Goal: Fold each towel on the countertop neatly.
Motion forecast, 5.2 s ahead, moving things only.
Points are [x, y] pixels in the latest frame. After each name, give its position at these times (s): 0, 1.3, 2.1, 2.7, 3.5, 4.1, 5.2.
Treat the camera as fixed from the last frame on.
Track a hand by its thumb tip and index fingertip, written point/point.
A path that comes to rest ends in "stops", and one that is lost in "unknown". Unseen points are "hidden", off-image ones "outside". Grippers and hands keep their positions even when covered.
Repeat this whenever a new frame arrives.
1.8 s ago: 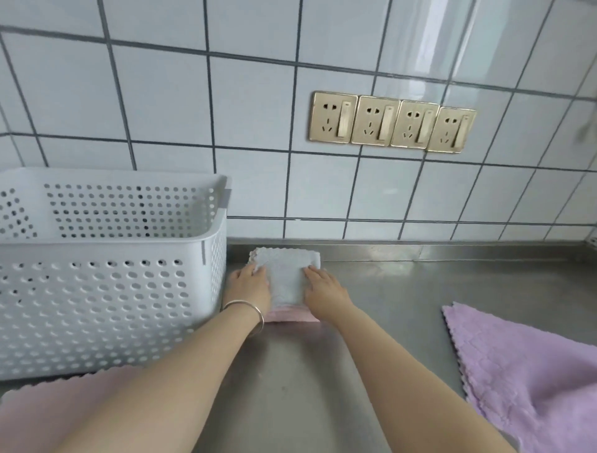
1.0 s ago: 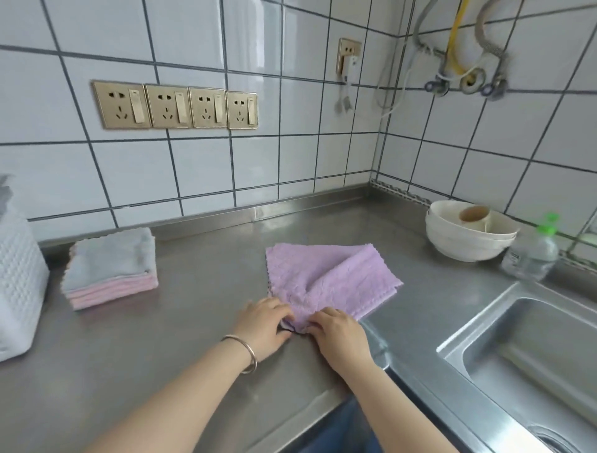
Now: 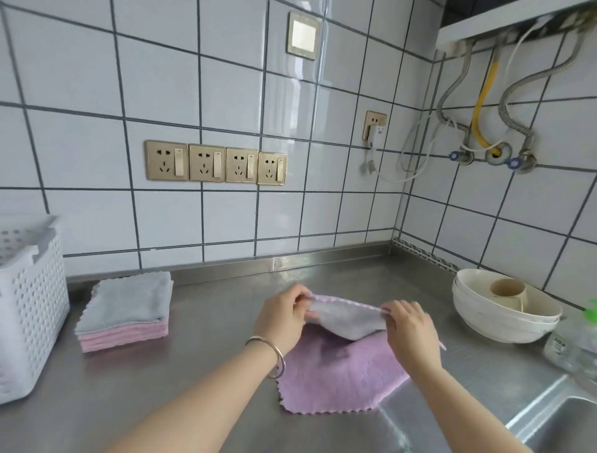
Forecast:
purple and grey towel: [347, 318] outside outside outside outside outside outside
left hand: [305, 299]/[314, 302] outside outside outside outside outside/[40, 450] outside
right hand: [389, 327]/[384, 322] outside outside [203, 419]/[211, 429] outside outside outside

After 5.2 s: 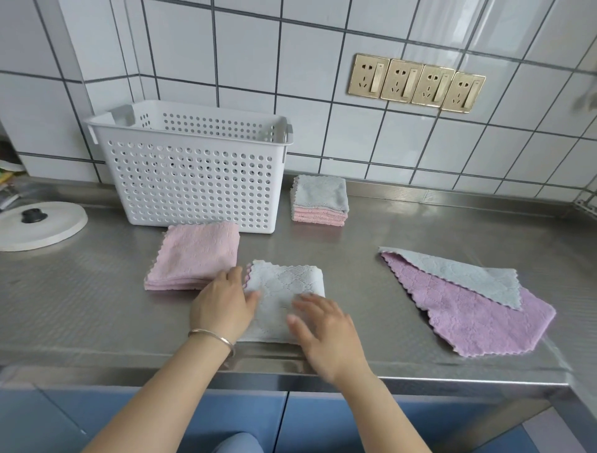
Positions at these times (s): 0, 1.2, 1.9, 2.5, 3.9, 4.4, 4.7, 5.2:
purple and grey towel: [283, 301] [197, 239] [192, 230] [198, 246] stops
purple and grey towel: [471, 302] [471, 302] [471, 302] [471, 302] [326, 300] [326, 320] [324, 327] [346, 323]
left hand: [257, 286]/[240, 274] [172, 241]/[178, 229] [199, 246]/[195, 225] [259, 235]/[251, 226] [265, 295]/[296, 294] [264, 326]/[294, 338] [323, 297]/[299, 261] [320, 306]/[303, 264]
right hand: [285, 316]/[290, 297] [234, 245]/[235, 252] [204, 246]/[206, 224] [335, 271]/[337, 258] [426, 331]/[411, 323] [427, 340]/[410, 347] [381, 330]/[386, 329] [395, 235]/[392, 233]

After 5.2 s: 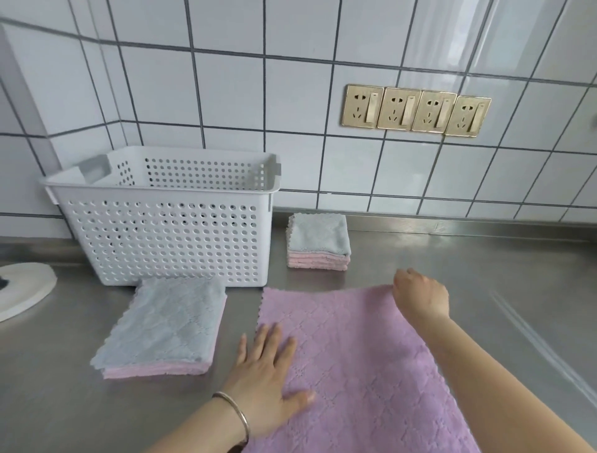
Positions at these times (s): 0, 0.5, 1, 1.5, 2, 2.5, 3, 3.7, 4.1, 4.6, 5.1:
purple and grey towel: [354, 374] [336, 362] [344, 373] [345, 396] [341, 364] [336, 357] [340, 358] [338, 354] [340, 351] [322, 334] [289, 341]
left hand: [314, 396]/[296, 326] outside/[290, 395] outside [268, 429]/[250, 443] [271, 314]/[264, 335] [270, 312]/[262, 321] [369, 398]/[363, 349] [329, 369]/[302, 321] [325, 372]/[302, 324] [294, 312]/[298, 347] [250, 342]/[255, 323]
right hand: [402, 282]/[399, 278] [426, 439]/[414, 402] outside outside [430, 343]/[436, 362] [421, 334]/[421, 340] [424, 388]/[454, 367] [422, 395]/[445, 430] [387, 378]/[393, 366] [346, 398]/[334, 331] [339, 404]/[303, 353]

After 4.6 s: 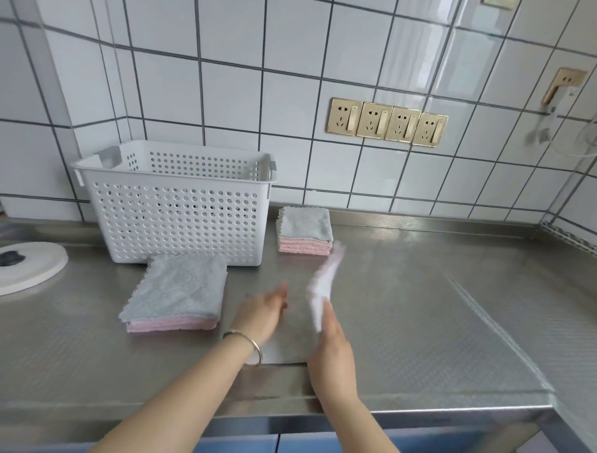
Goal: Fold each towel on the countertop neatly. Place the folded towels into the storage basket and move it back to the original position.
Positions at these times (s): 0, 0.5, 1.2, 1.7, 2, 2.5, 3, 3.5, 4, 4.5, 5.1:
purple and grey towel: [308, 313] [274, 323] [277, 329] [278, 322] [280, 327] [279, 332] [249, 244] [169, 236] [172, 252] [179, 270] [162, 252]
left hand: [290, 280]/[292, 309] [251, 309]/[254, 295] [252, 321]/[247, 296] [286, 331]/[273, 299] [257, 329]/[253, 304] [258, 328]/[262, 306] [225, 273]/[231, 250] [148, 274]/[153, 246] [153, 290]/[156, 265] [165, 282]/[151, 302] [146, 266]/[144, 291]
right hand: [330, 346]/[321, 296] [324, 354]/[295, 317] [317, 346]/[297, 315] [295, 325]/[292, 299] [310, 327]/[320, 298] [309, 336]/[319, 310] [275, 279]/[284, 256] [203, 268]/[216, 253] [210, 283]/[226, 271] [206, 282]/[208, 302] [174, 257]/[177, 284]

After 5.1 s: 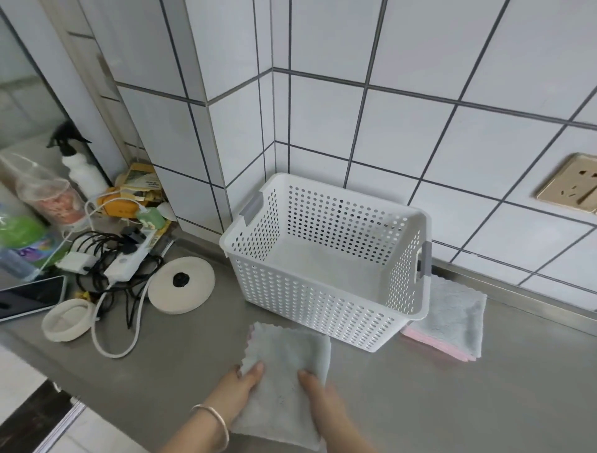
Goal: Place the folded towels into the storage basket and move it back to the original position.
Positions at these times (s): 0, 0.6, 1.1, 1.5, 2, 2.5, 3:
purple and grey towel: [282, 381] [310, 200] [299, 252] [299, 254] [302, 258] [301, 253] [293, 247]
left hand: [268, 364]/[264, 374] [282, 173]/[281, 188] [282, 244]/[268, 253] [277, 255]/[273, 248] [292, 253]/[298, 234] [291, 247]/[294, 236] [542, 262]/[541, 233]
right hand: [293, 373]/[291, 377] [336, 186]/[324, 207] [318, 258]/[318, 265] [315, 257]/[312, 261] [311, 269]/[316, 241] [314, 256]/[319, 239] [514, 265]/[518, 261]

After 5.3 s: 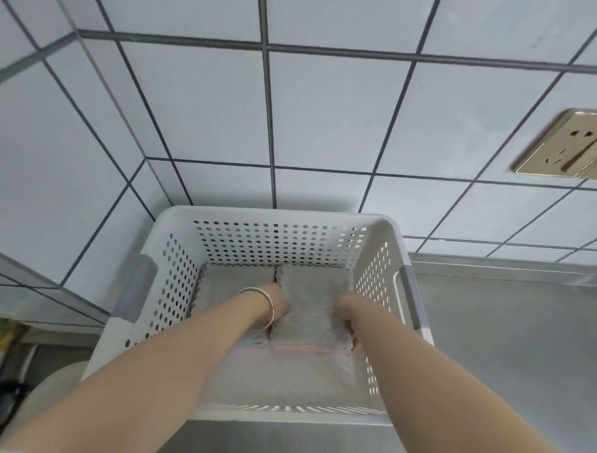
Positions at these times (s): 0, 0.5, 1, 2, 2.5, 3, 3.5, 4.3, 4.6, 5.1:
purple and grey towel: [229, 294] [229, 294] [229, 294] [229, 294] [224, 320] [265, 376] outside hidden hidden hidden
grey-topped stack of folded pink towels: hidden [312, 312] [302, 316] [303, 326] [314, 338] [379, 452] outside hidden hidden hidden
white perforated storage basket: [271, 313] [271, 313] [271, 313] [269, 338] [277, 355] outside outside hidden hidden hidden

